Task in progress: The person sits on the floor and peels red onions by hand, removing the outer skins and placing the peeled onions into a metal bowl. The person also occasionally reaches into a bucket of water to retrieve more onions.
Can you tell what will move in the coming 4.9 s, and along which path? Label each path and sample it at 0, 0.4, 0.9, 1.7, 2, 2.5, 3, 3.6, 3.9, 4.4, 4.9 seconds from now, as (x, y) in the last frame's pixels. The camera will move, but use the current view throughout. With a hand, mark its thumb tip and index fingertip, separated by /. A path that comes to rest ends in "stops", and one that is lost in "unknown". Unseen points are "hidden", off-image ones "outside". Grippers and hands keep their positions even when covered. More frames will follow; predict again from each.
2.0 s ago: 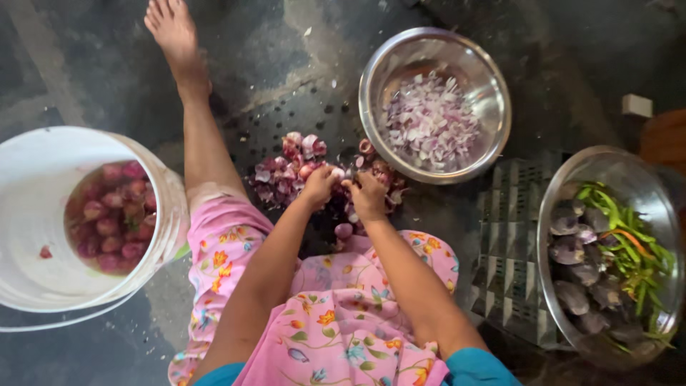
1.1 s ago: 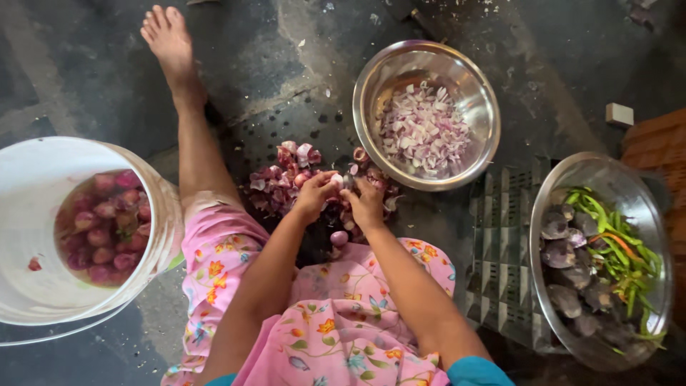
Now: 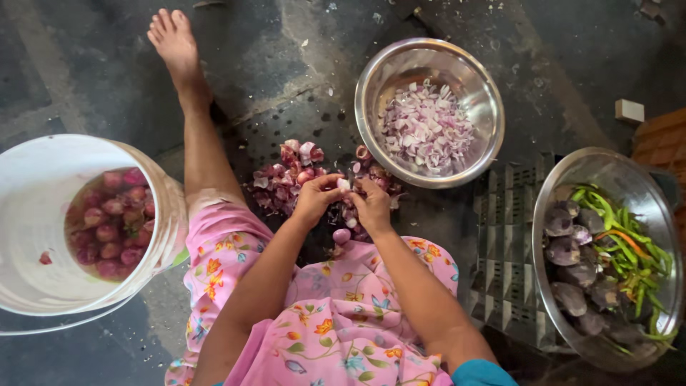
peeled onion half: (343, 184) (337, 178) (345, 186) (344, 185) (341, 179) (345, 186) (342, 181) (347, 185) (346, 181) (354, 198) hidden
left hand: (344, 190)/(345, 178) (340, 179)/(343, 175) (342, 190)/(344, 179) (342, 189)/(345, 180) (339, 179)/(343, 178) (344, 191)/(343, 182) (341, 180)/(344, 180) (341, 191)/(341, 182) (341, 186)/(342, 182) (346, 207)/(344, 204) (343, 238)/(345, 231)
right hand: (348, 192)/(350, 183) (341, 187)/(348, 175) (348, 192)/(353, 182) (351, 191)/(353, 180) (343, 186)/(349, 173) (350, 192)/(350, 182) (345, 186)/(353, 171) (348, 192)/(348, 182) (349, 185)/(349, 178) (351, 199)/(350, 194) (442, 148)/(463, 124)

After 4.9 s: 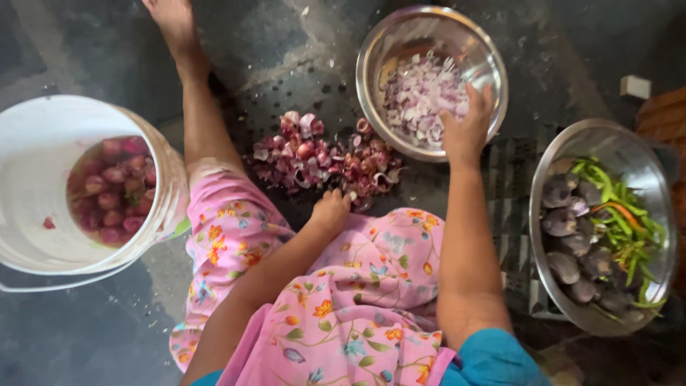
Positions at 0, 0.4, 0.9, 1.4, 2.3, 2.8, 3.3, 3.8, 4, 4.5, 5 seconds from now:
peeled onion half: (342, 197) (345, 190) (346, 163) (342, 150) (339, 150) (345, 157) (338, 151) (345, 156) (339, 151) (347, 154) (346, 151)
left hand: (341, 209)/(343, 202) (344, 199)/(342, 183) (346, 170)/(348, 155) (343, 159)/(343, 145) (341, 155)/(342, 146) (341, 159)/(344, 151) (341, 151)/(344, 149) (343, 160)/(343, 153) (342, 151)/(345, 151) stops
right hand: (442, 117)/(465, 92) (348, 187)/(347, 182) (351, 169)/(354, 159) (348, 158)/(357, 158) (343, 158)/(348, 151) (348, 164)/(350, 152) (344, 157)/(352, 148) (346, 162)/(351, 155) (341, 156)/(350, 144) (348, 160)/(349, 153) (349, 155)/(349, 149)

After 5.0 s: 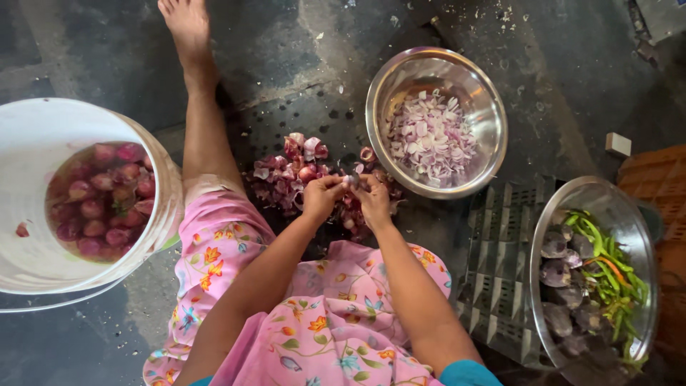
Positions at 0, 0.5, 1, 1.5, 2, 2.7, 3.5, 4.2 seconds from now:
left hand: (345, 184)/(348, 180) (344, 178)/(345, 178) (346, 192)/(346, 182) (348, 189)/(347, 181) (345, 181)/(345, 181) (374, 217)/(371, 199) (114, 204)/(104, 195) (72, 203)/(63, 192)
right hand: (352, 186)/(352, 180) (351, 178)/(350, 175) (350, 193)/(351, 187) (353, 189)/(354, 182) (351, 182)/(351, 178) (457, 162)/(464, 147) (396, 199)/(403, 171) outside

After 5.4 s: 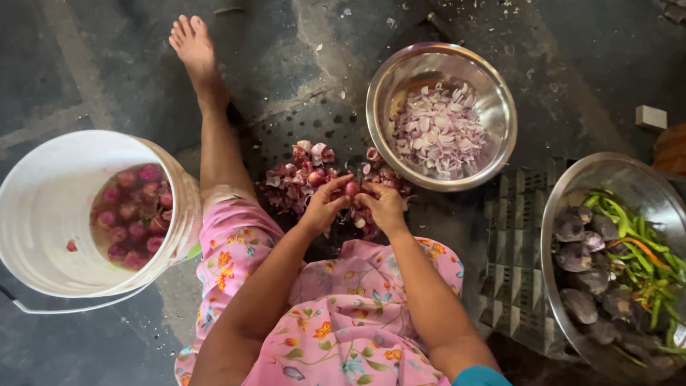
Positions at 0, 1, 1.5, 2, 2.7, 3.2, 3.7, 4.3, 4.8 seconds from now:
small whole red onion: (352, 189) (346, 179) (340, 191) (350, 192) (352, 189) (351, 183) (349, 177) (339, 198) (350, 209)
left hand: (349, 198)/(351, 177) (348, 182)/(350, 172) (340, 191)/(341, 184) (347, 202)/(349, 182) (351, 198)/(354, 179) (350, 194)/(351, 175) (348, 182)/(351, 171) (338, 195)/(340, 185) (346, 210)/(351, 201)
right hand: (359, 197)/(359, 184) (358, 184)/(357, 181) (347, 209)/(348, 202) (358, 199)/(356, 191) (358, 199)/(361, 183) (358, 192)/(358, 182) (353, 184)/(360, 172) (341, 223)/(347, 220) (347, 220)/(352, 204)

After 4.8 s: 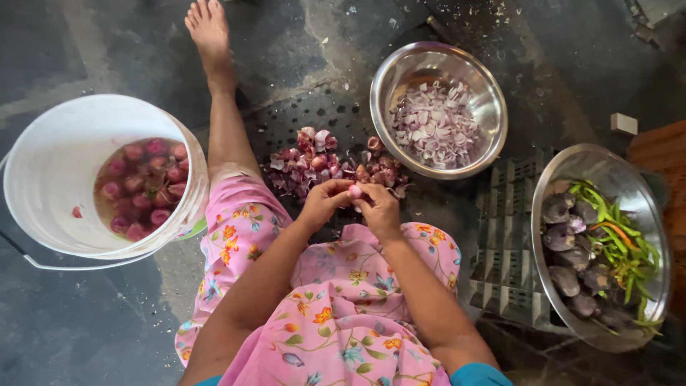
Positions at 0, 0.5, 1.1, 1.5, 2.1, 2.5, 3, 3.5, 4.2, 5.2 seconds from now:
small whole red onion: (355, 191) (356, 188) (355, 191) (356, 192) (354, 192) (356, 190) (361, 186) (373, 179) (367, 188) (364, 193)
left hand: (350, 192)/(355, 185) (352, 190)/(349, 187) (347, 187)/(347, 189) (353, 193)/(351, 187) (353, 190)/(344, 188) (348, 187)/(347, 189) (337, 177)/(339, 182) (337, 177)/(339, 181) (347, 188)/(349, 178) (337, 175)/(333, 177)
right hand: (353, 201)/(358, 185) (355, 196)/(357, 184) (354, 197)/(359, 186) (355, 197)/(358, 189) (352, 197)/(355, 188) (355, 197)/(355, 181) (361, 194)/(363, 180) (375, 186)/(378, 174) (374, 192)/(370, 178) (363, 199)/(364, 185)

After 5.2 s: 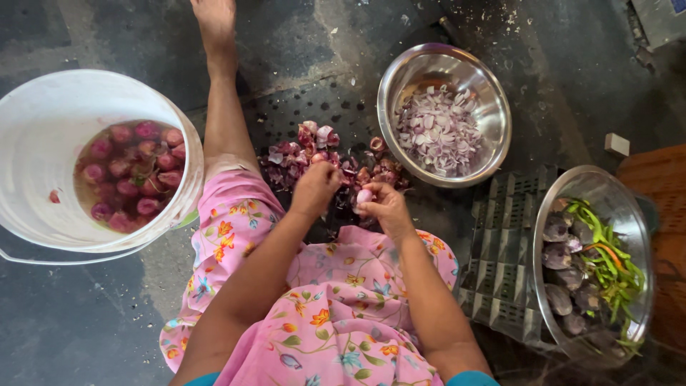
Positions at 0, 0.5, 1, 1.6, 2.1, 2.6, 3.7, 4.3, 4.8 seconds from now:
small whole red onion: (364, 197) (361, 176) (360, 171) (347, 143) (356, 176) (354, 171) (352, 167) (358, 172) (350, 164)
left hand: (338, 177)/(333, 178) (354, 184)/(357, 169) (354, 178)/(357, 166) (346, 149)/(350, 147) (359, 182)/(357, 172) (352, 174)/(353, 163) (348, 170)/(351, 165) (352, 174)/(355, 167) (348, 163)/(352, 163)
right hand: (363, 204)/(365, 189) (364, 184)/(368, 173) (364, 178)/(366, 166) (385, 163)/(384, 160) (365, 182)/(368, 168) (364, 175)/(366, 168) (357, 173)/(362, 166) (362, 177)/(365, 170) (356, 173)/(365, 167)

